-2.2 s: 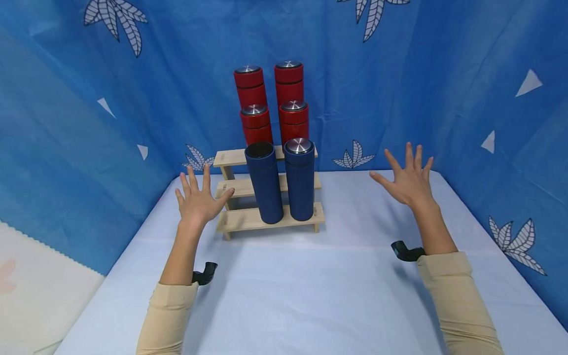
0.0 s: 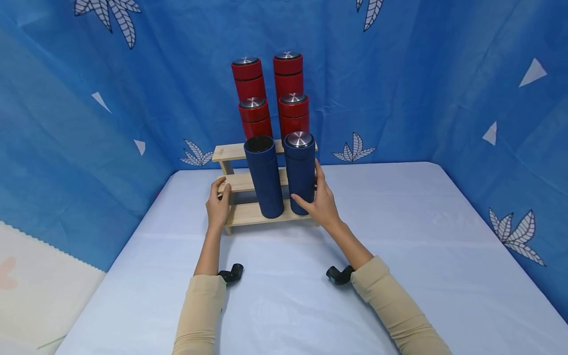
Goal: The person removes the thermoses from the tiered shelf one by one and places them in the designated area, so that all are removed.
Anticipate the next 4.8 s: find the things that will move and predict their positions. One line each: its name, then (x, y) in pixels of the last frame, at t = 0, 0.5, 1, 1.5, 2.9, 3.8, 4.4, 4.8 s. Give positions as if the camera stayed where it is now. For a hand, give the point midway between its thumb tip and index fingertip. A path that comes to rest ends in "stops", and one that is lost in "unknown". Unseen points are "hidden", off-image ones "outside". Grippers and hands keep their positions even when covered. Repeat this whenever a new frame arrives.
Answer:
blue thermos with silver top: (301, 175) (301, 175) (302, 175) (310, 172) (341, 166) stops
right hand: (304, 179) (304, 179) (305, 179) (315, 175) (345, 166) (351, 169) (310, 165) (276, 174)

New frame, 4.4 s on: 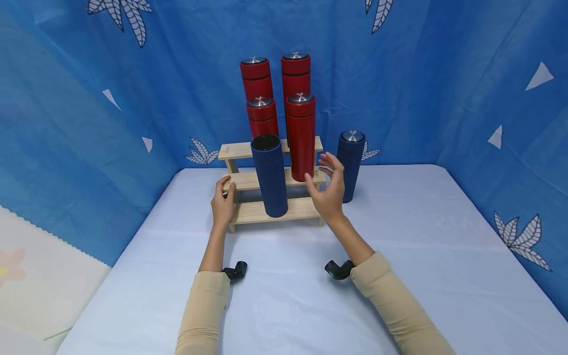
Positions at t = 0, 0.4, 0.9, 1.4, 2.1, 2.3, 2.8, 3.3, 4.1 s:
blue thermos with black top: (271, 177) (271, 177) (271, 176) (289, 184) (357, 154) (384, 149) (388, 160) (382, 168) (382, 169)
right hand: (316, 165) (282, 173) (274, 181) (292, 190) (359, 165) (384, 157) (392, 164) (387, 170) (390, 169)

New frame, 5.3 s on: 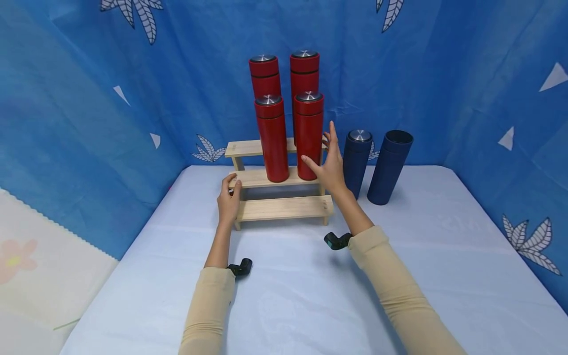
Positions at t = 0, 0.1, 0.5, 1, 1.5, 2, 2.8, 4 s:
glossy red thermos: (308, 136) (308, 136) (309, 137) (323, 149) (364, 138) (432, 131) (429, 162) (426, 169)
right hand: (317, 138) (315, 140) (313, 142) (327, 154) (368, 148) (435, 140) (434, 164) (433, 170)

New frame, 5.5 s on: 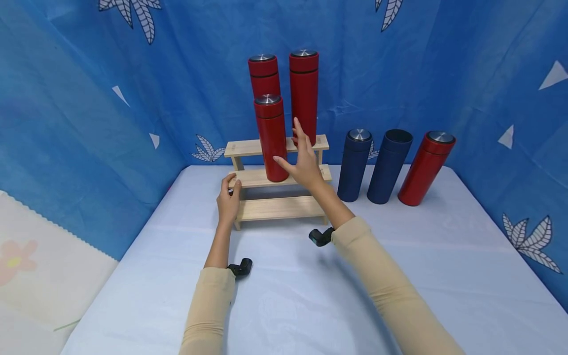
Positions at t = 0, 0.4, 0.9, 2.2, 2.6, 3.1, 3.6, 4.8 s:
glossy red thermos: (272, 138) (271, 139) (275, 144) (367, 170) (359, 184) (358, 188) (357, 182) (357, 182)
right hand: (284, 137) (274, 137) (277, 143) (375, 171) (367, 184) (366, 189) (369, 184) (308, 97)

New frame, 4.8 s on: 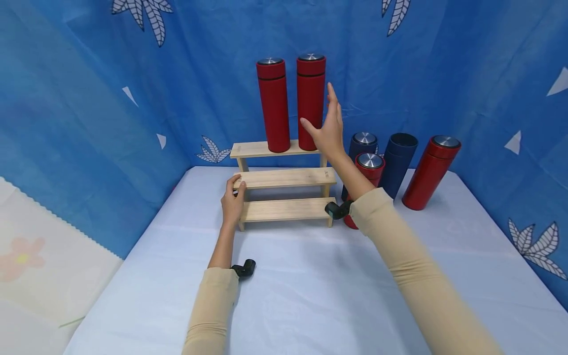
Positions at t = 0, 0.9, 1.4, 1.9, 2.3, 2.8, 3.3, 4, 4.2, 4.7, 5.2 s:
matte red thermos: (311, 102) (313, 105) (315, 132) (358, 156) (412, 165) (416, 179) (405, 192) stops
right hand: (315, 100) (316, 102) (319, 132) (360, 160) (414, 170) (421, 185) (410, 195) (411, 194) (411, 193) (411, 177) (331, 157)

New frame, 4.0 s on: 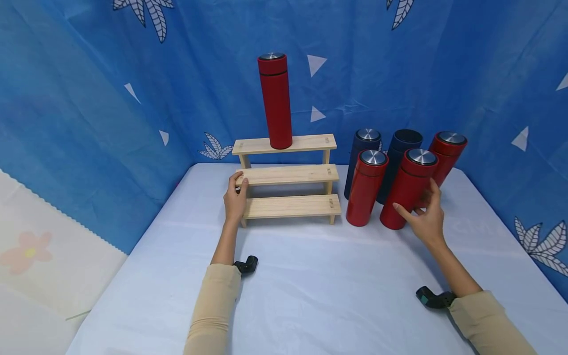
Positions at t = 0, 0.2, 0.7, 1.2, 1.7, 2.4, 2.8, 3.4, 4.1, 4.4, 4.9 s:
matte red thermos: (277, 102) (277, 102) (277, 102) (277, 102) (277, 102) (276, 102) (277, 105) (288, 140) (362, 180) (422, 182) (475, 181)
right hand: (415, 192) (415, 191) (415, 175) (333, 155) (289, 113) (280, 96) (280, 105) (293, 147) (372, 190) (432, 195) (483, 189)

